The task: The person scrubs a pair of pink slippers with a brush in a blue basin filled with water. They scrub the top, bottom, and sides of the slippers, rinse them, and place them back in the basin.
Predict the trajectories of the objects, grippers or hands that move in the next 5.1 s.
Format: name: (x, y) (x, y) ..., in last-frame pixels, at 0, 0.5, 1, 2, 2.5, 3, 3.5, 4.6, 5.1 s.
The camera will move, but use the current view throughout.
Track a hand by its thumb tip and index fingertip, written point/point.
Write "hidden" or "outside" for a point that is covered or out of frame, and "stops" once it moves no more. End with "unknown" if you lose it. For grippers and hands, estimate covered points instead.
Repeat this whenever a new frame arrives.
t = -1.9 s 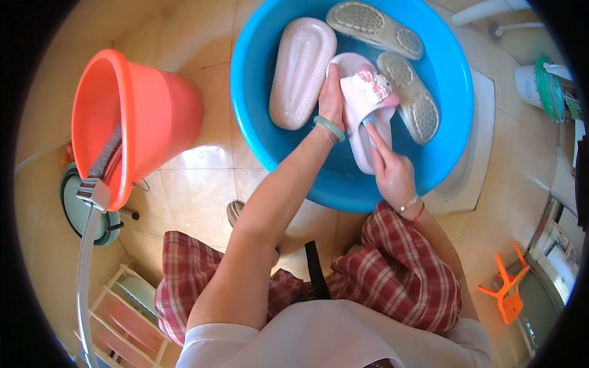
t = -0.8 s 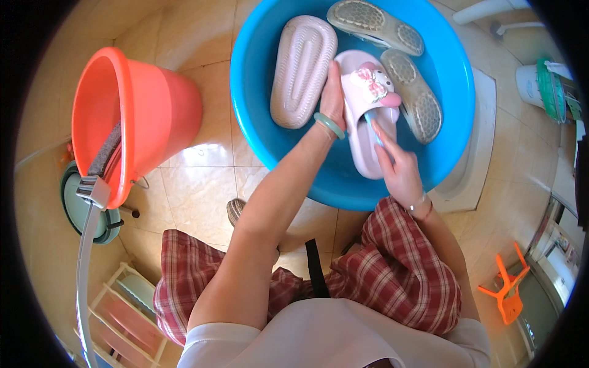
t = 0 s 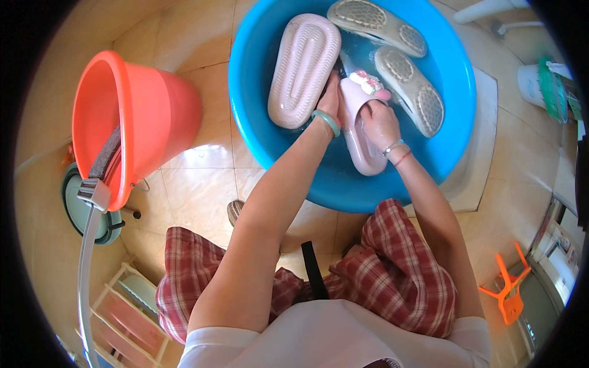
pink slipper with cartoon charm: (364, 118) (371, 113) (367, 110) (367, 103) (351, 87) (341, 137) (344, 128) (319, 93) (321, 88)
light blue scrub brush: (348, 66) (360, 76) (377, 130) (386, 133) (382, 112) (365, 83) (364, 77) (365, 83) (365, 93)
left hand: (332, 72)/(351, 78) (333, 63)/(351, 68) (330, 62)/(346, 65) (325, 58)/(341, 60) (329, 75)/(310, 54) (316, 128)/(313, 140) (346, 97)/(360, 106) (329, 91)/(340, 90) (346, 131)/(346, 104)
right hand: (363, 107)/(364, 107) (378, 140)/(376, 127) (380, 146)/(377, 128) (397, 164)/(392, 141) (382, 121)/(385, 116) (365, 93)/(372, 87) (368, 88)/(373, 79) (372, 103)/(367, 79) (374, 116)/(372, 93)

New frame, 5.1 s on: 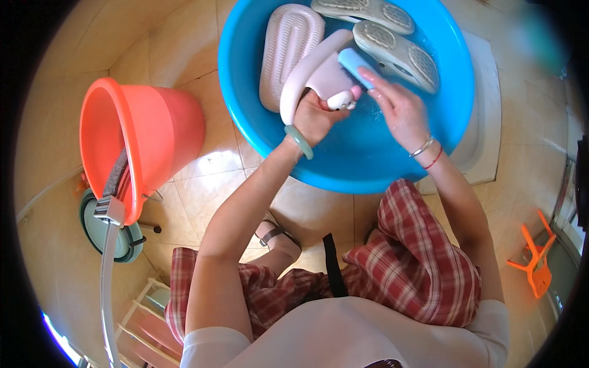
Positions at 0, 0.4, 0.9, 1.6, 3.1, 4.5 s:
pink slipper with cartoon charm: (318, 75) (323, 78) (318, 70) (321, 68) (315, 66) (336, 118)
light blue scrub brush: (360, 72) (349, 56) (328, 92) (335, 93) (369, 62) (361, 62)
left hand: (351, 113)/(346, 87) (355, 113)/(350, 90) (351, 114)/(349, 92) (351, 113)/(351, 87) (342, 102)/(337, 80) (310, 87)/(326, 87)
right hand: (374, 93)/(366, 70) (363, 79)/(350, 57) (362, 92)/(338, 88) (367, 88)/(347, 89) (375, 78)/(370, 57) (346, 76)/(359, 45)

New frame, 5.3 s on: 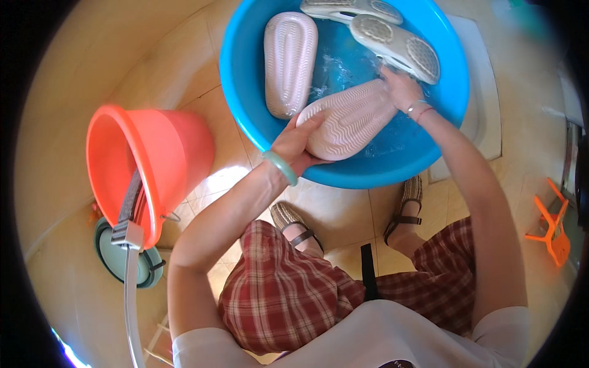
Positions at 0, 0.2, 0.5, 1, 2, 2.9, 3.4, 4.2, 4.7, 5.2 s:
pink slipper with cartoon charm: (348, 119) (346, 116) (340, 100) (338, 94) (333, 81) (345, 107) (347, 119) (353, 104) (347, 81) (353, 103)
light blue scrub brush: (384, 67) (376, 75) (335, 89) (332, 104) (323, 122) (345, 78) (346, 52) (356, 49) (362, 26) (410, 79)
left hand: (324, 111)/(323, 105) (320, 106)/(318, 103) (309, 99)/(315, 98) (298, 101)/(308, 100) (294, 105)/(307, 102) (354, 113)/(330, 107) (351, 135)/(329, 118) (361, 84)/(341, 64) (361, 81)/(339, 55) (369, 129)/(359, 91)
right hand: (385, 77)/(377, 63) (382, 95)/(375, 77) (356, 106)/(344, 85) (351, 125)/(332, 104) (343, 138)/(324, 115) (361, 93)/(347, 73) (350, 58)/(346, 43) (370, 76)/(358, 50) (383, 56)/(374, 26) (415, 96)/(397, 64)

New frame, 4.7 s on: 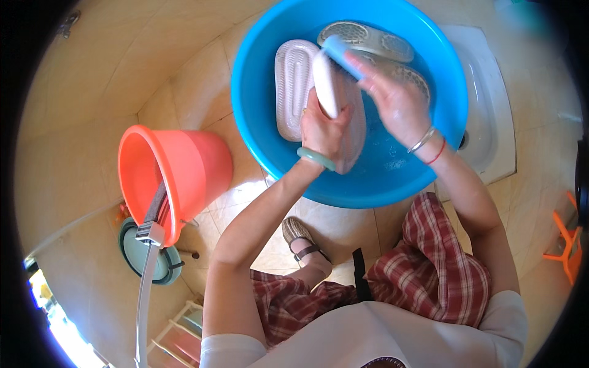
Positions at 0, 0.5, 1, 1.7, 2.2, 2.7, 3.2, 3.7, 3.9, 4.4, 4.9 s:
pink slipper with cartoon charm: (341, 109) (343, 130) (328, 128) (342, 149) (341, 136) (340, 115) (339, 92) (344, 143) (350, 139) (350, 141) (357, 144)
light blue scrub brush: (346, 58) (389, 108) (341, 146) (387, 132) (378, 128) (373, 112) (389, 67) (355, 110) (351, 97) (341, 89) (337, 78)
left hand: (353, 109)/(333, 85) (358, 154)/(349, 119) (350, 162)/(349, 134) (341, 191)/(362, 188) (323, 183)/(343, 163) (356, 144)/(370, 146) (340, 57)/(330, 48) (327, 93)/(347, 105) (324, 91)/(348, 101) (325, 93)/(343, 99) (322, 95)/(340, 99)
right hand: (369, 84)/(357, 57) (396, 123)/(375, 94) (370, 150)/(340, 130) (369, 121)/(367, 121) (355, 117)/(359, 114) (380, 118)/(372, 108) (396, 90)/(391, 65) (369, 126)/(354, 107) (359, 108)/(349, 91) (355, 102)/(341, 88) (355, 91)/(342, 76)

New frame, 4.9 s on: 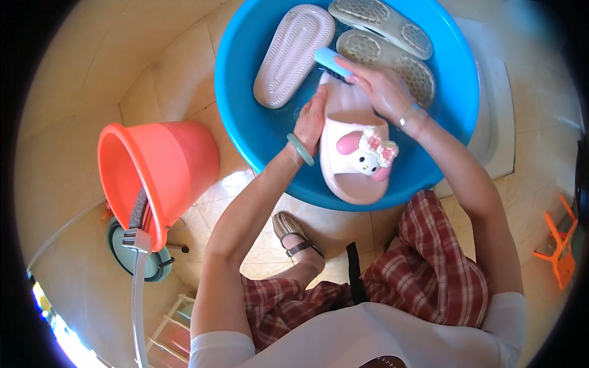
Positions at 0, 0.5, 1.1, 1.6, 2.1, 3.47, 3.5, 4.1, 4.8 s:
pink slipper with cartoon charm: (354, 138) (343, 127) (343, 145) (346, 136) (349, 137) (331, 132) (333, 132) (339, 135) (332, 141)
light blue scrub brush: (336, 64) (329, 65) (352, 85) (334, 69) (333, 61) (366, 79) (367, 79) (330, 91) hidden
left hand: (318, 83)/(336, 88) (310, 77)/(325, 81) (325, 93)/(334, 107) (318, 84)/(331, 86) (317, 83)/(338, 85) (304, 81)/(334, 87) (303, 82)/(334, 88) (302, 84)/(336, 86) (334, 157)/(320, 81)
right hand: (356, 80)/(342, 62) (349, 79)/(335, 62) (358, 91)/(356, 77) (350, 87)/(337, 68) (351, 76)/(336, 57) (359, 97)/(351, 84) (361, 95)/(353, 81) (353, 106)/(335, 87) (355, 110)/(344, 93)

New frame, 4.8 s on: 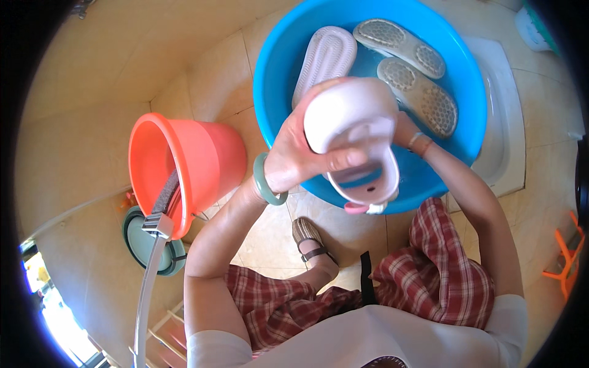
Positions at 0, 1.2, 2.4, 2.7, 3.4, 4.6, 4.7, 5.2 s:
pink slipper with cartoon charm: (356, 141) (346, 146) (324, 110) (232, 118) (249, 113) stops
pink slipper with cartoon charm: (325, 58) (325, 58) (325, 58) (325, 58) (325, 58) (346, 127) (349, 130) (359, 144)
light blue scrub brush: hidden (341, 122) hidden hidden (378, 92) (373, 111) (355, 125) (352, 95)
left hand: (357, 153)/(348, 92) (345, 151)/(354, 121) (281, 89)/(283, 84) (226, 102)/(222, 103) (246, 121)/(231, 110) (360, 127)/(328, 108) (362, 134)/(331, 108) (369, 138)/(337, 112)
right hand: (376, 126)/(367, 110) (382, 136)/(358, 114) (383, 123)/(378, 97) (298, 111)/(294, 94) (387, 129)/(385, 103) (372, 128)/(369, 96) (364, 137)/(352, 111) (357, 107)/(343, 90)

